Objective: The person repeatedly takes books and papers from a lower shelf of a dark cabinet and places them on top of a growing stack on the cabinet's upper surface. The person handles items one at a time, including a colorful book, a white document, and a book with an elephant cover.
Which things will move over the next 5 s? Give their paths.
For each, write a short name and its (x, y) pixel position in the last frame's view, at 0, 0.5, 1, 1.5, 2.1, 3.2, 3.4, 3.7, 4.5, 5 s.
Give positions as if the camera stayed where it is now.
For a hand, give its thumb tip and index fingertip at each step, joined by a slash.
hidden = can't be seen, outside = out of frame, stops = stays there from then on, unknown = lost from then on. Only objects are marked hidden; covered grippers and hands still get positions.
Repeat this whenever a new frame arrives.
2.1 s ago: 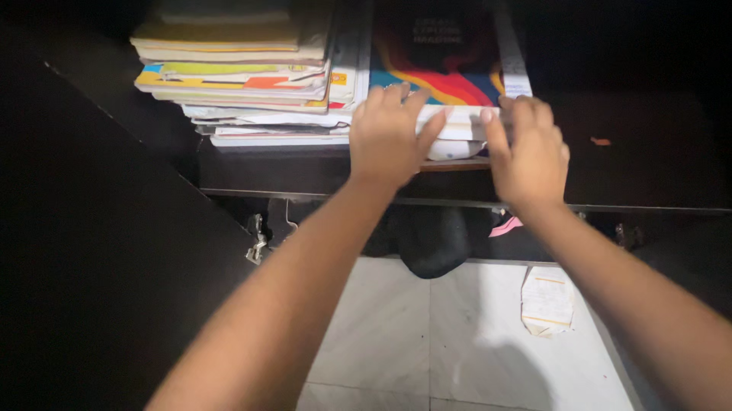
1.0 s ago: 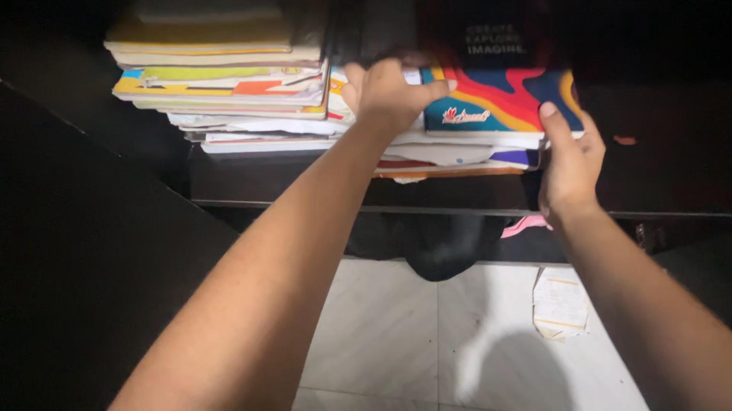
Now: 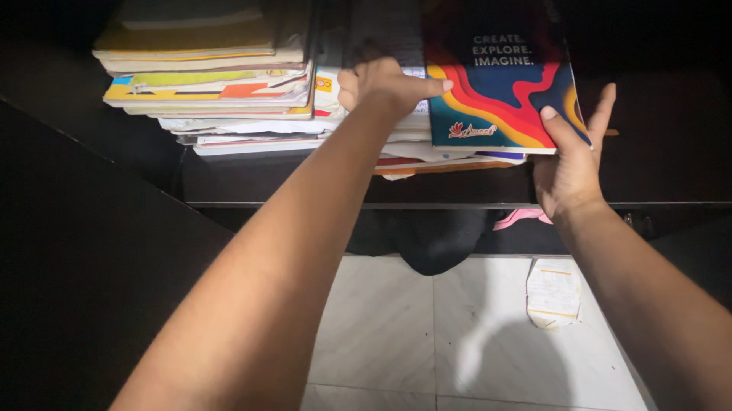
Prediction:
bundle of notebooks with colorful 'Create Explore Imagine' cover: (499, 69) (475, 95) (475, 98) (456, 159) (487, 183) hidden hidden hidden hidden hidden
left hand: (450, 89)/(397, 80) (431, 104)/(403, 98) (436, 93)/(393, 97) (407, 143)/(397, 153) (401, 151)/(393, 194) unknown
right hand: (548, 115)/(600, 90) (530, 110)/(543, 115) (520, 102)/(517, 126) (498, 144)/(487, 162) (555, 143)/(519, 174) unknown

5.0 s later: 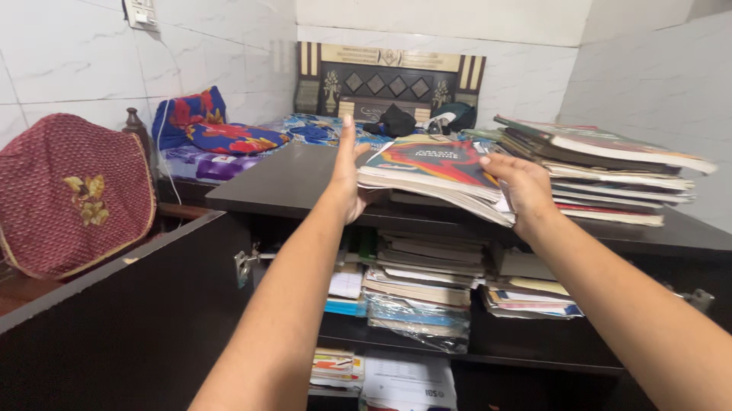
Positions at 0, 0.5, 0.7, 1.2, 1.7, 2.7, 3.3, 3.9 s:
bundle of notebooks with colorful 'Create Explore Imagine' cover: (435, 171) (430, 172) (431, 174) (444, 161) (442, 165) (447, 165) (451, 162) (451, 159)
left hand: (344, 122)/(370, 148) (346, 118)/(378, 157) (350, 119)/(376, 159) (430, 181)/(393, 148) (429, 191)/(397, 160) (431, 180)/(392, 154) (432, 182)/(411, 144) (442, 192)/(412, 140)
right hand: (484, 162)/(482, 159) (460, 211)/(461, 164) (455, 226)/(459, 170) (469, 178)/(488, 164) (469, 194)/(490, 176) (482, 190)/(489, 172) (482, 186)/(485, 155) (482, 186)/(478, 152)

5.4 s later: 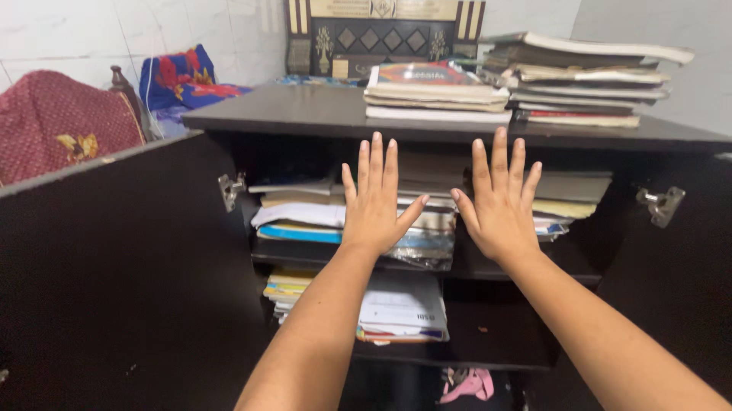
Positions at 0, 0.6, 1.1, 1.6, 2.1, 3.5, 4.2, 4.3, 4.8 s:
white SBI document: (403, 304) (403, 304) (403, 304) (403, 304) (393, 302) (405, 315) (412, 333) (413, 333) (419, 340)
left hand: (426, 199)/(388, 142) (409, 281)/(386, 233) (404, 339)/(398, 299) (395, 345)/(389, 311) (386, 328)/(373, 313) (387, 335)/(378, 332) (383, 326)/(380, 338) (386, 327)/(384, 339) (389, 343)/(385, 342)
right hand: (453, 193)/(479, 141) (432, 291)/(436, 250) (419, 343)/(418, 308) (415, 348)/(420, 315) (416, 327)/(425, 323) (443, 343)/(459, 326) (431, 325)/(427, 349) (440, 336)/(439, 347) (446, 345)/(445, 336)

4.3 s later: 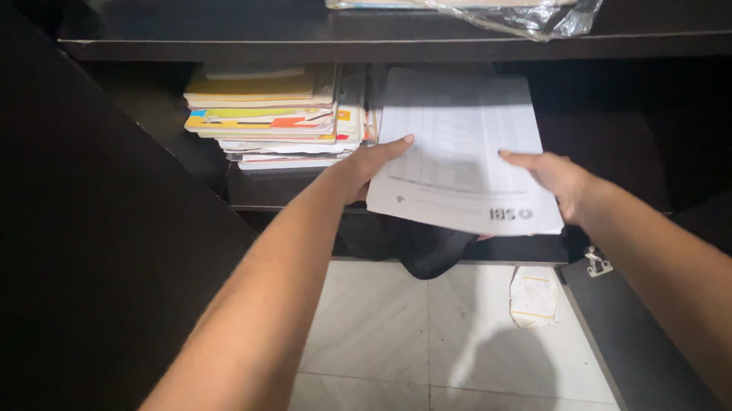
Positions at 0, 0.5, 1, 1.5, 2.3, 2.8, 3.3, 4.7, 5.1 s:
white SBI document: (460, 153) (478, 166) (624, 149) hidden hidden hidden hidden hidden hidden
left hand: (411, 143)/(406, 162) (417, 169)/(409, 167) (463, 133)/(444, 153) unknown
right hand: (508, 159)/(498, 175) (526, 173)/(520, 159) (705, 146)/(699, 190) unknown

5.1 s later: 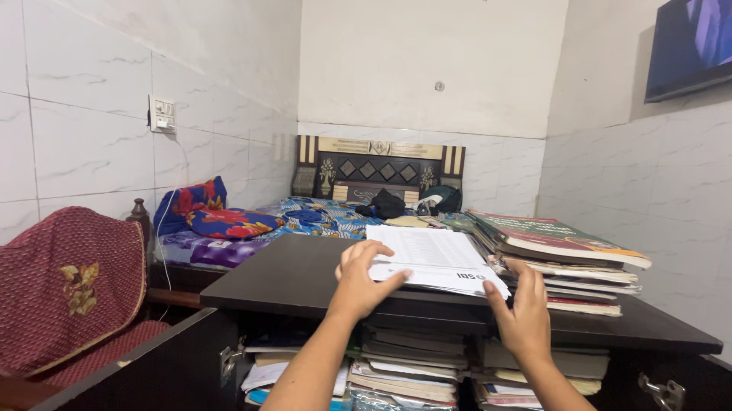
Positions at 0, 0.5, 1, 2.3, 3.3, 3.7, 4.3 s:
left hand: (407, 279)/(390, 258) (406, 282)/(392, 262) (422, 303)/(415, 261) (435, 317)/(419, 246) outside/(427, 355) outside outside
right hand: (484, 282)/(509, 261) (478, 287)/(501, 268) (482, 290)/(493, 261) (456, 311)/(478, 260) (470, 391)/(492, 331) outside/(494, 388) outside

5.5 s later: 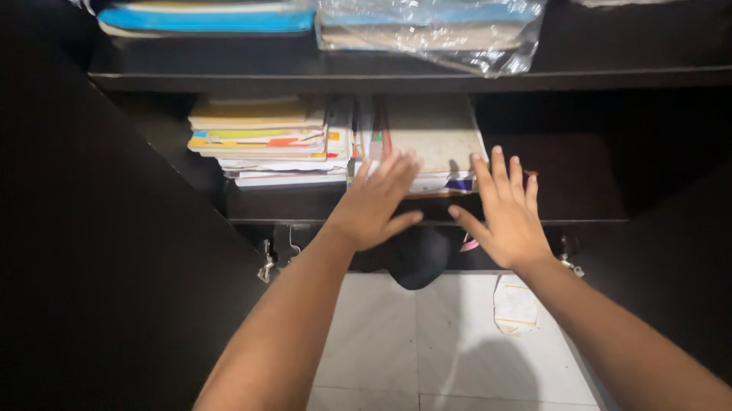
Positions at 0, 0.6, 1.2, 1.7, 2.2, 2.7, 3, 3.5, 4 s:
beige worn book: (432, 135) (430, 106) (430, 118) (428, 116) (441, 139) (450, 195) (466, 208) (657, 207) hidden
left hand: (417, 218)/(415, 163) (414, 140)/(380, 110) (408, 136)/(392, 126) (409, 133)/(392, 141) (415, 145)/(398, 160) (421, 182)/(406, 197) (445, 188)/(426, 205) (564, 168)/(493, 202) unknown
right hand: (451, 211)/(477, 154) (443, 143)/(471, 133) (439, 160)/(485, 128) (444, 134)/(487, 134) (465, 150)/(453, 147) (478, 185)/(480, 203) (496, 196)/(493, 218) (688, 172)/(664, 236) unknown

